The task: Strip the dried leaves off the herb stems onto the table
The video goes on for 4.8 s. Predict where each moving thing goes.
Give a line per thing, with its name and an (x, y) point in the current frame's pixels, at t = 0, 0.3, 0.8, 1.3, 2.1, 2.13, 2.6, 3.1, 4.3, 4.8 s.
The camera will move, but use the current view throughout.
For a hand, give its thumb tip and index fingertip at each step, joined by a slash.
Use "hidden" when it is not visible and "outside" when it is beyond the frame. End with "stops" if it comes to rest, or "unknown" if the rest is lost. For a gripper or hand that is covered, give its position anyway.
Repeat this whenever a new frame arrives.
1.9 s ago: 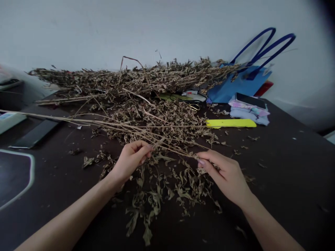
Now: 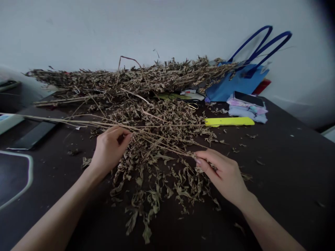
left hand: (132, 136)/(132, 136) (139, 143)/(136, 145) (142, 144)/(147, 139) (151, 151)/(153, 147) (148, 147)/(151, 146) (148, 146)/(151, 145) (149, 149)/(153, 147) (149, 148)/(155, 144) (168, 170)/(165, 171) (166, 168)/(166, 169)
right hand: (201, 162)/(195, 159) (199, 162)/(192, 160) (197, 164)/(191, 163) (196, 165)/(190, 163) (195, 165)/(190, 162) (195, 165)/(190, 162) (196, 166)/(190, 163) (194, 165)/(189, 162) (184, 182)/(179, 168) (184, 180)/(179, 164)

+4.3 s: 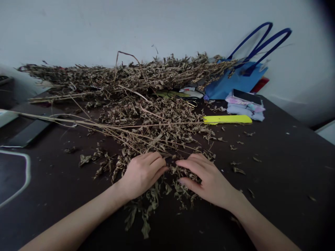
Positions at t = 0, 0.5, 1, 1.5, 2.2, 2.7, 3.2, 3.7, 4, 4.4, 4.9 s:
long branched dried herb stem: (125, 132) (124, 133) (125, 133) (125, 135) (125, 135) (125, 135) (125, 135) (125, 137) (126, 139) (125, 139) (125, 142)
left hand: (166, 167)/(163, 168) (165, 166)/(164, 166) (162, 168)/(167, 167) (166, 172)/(169, 173) (166, 172)/(170, 171) (166, 172)/(171, 169) (168, 172)/(173, 167) (169, 175)/(173, 173) (170, 178)/(171, 178) (168, 174)/(171, 176) (171, 180)/(173, 180)
right hand: (182, 179)/(177, 165) (182, 176)/(178, 161) (185, 174)/(178, 164) (181, 176)/(175, 174) (189, 165)/(185, 165) (189, 167)/(184, 167) (184, 175)/(177, 172) (179, 176)/(175, 174) (178, 178)/(175, 181) (180, 176)/(176, 179) (179, 178)/(178, 183)

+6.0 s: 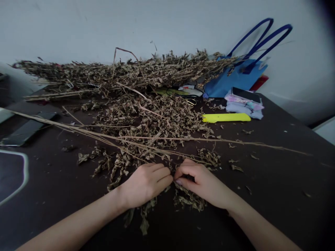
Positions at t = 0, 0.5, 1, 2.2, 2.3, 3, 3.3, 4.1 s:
left hand: (171, 181)/(172, 182) (170, 180)/(172, 181) (169, 178)/(169, 179) (167, 174)/(169, 175) (167, 173)/(169, 174) (166, 173)/(166, 173) (166, 172)/(166, 172) (165, 170)/(166, 171)
right hand: (178, 180)/(176, 183) (180, 177)/(177, 181) (183, 173)/(182, 178) (183, 175)/(178, 177) (184, 172)/(178, 173) (181, 175)/(179, 176) (184, 172)/(176, 166) (187, 168)/(180, 163)

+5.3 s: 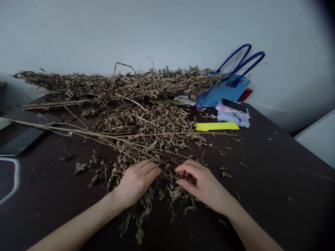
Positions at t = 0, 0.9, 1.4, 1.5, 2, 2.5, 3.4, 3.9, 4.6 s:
left hand: (156, 175)/(159, 175) (164, 178)/(168, 169) (167, 179)/(171, 176) (167, 181)/(172, 176) (163, 188)/(171, 185) (161, 181)/(167, 180) (161, 177)/(163, 176) (162, 177)/(163, 177) (155, 167)/(155, 167)
right hand: (181, 180)/(176, 175) (184, 181)/(174, 175) (183, 185)/(173, 179) (183, 185)/(174, 179) (183, 183)/(174, 179) (183, 180)/(176, 177) (179, 182)/(171, 174) (176, 180)/(170, 180) (178, 181)/(170, 176)

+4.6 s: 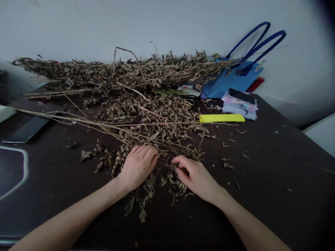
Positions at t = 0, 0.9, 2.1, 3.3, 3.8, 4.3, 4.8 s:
left hand: (157, 156)/(157, 156) (162, 164)/(162, 164) (160, 162)/(161, 162) (162, 165)/(163, 168) (160, 164)/(163, 162) (161, 167)/(169, 161) (161, 169)/(170, 166)
right hand: (179, 170)/(172, 165) (179, 166)/(174, 164) (174, 167)/(169, 167) (179, 164)/(170, 162) (184, 157)/(177, 155) (181, 158)/(178, 160) (189, 153)/(186, 153)

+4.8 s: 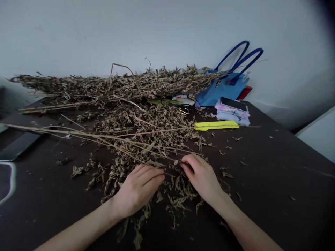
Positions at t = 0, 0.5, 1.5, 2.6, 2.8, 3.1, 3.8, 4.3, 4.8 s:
left hand: (157, 184)/(166, 180) (153, 174)/(149, 178) (149, 169)/(155, 162) (146, 154)/(148, 157) (145, 153)/(147, 157) (143, 150)/(144, 156) (140, 149)/(142, 153) (147, 155)/(148, 150) (151, 158)/(150, 151)
right hand: (186, 164)/(183, 164) (189, 161)/(186, 163) (187, 162)/(185, 164) (187, 168)/(179, 166) (196, 163)/(187, 160) (190, 167)/(184, 163) (186, 170)/(181, 169) (183, 172)/(178, 171) (181, 171)/(175, 170)

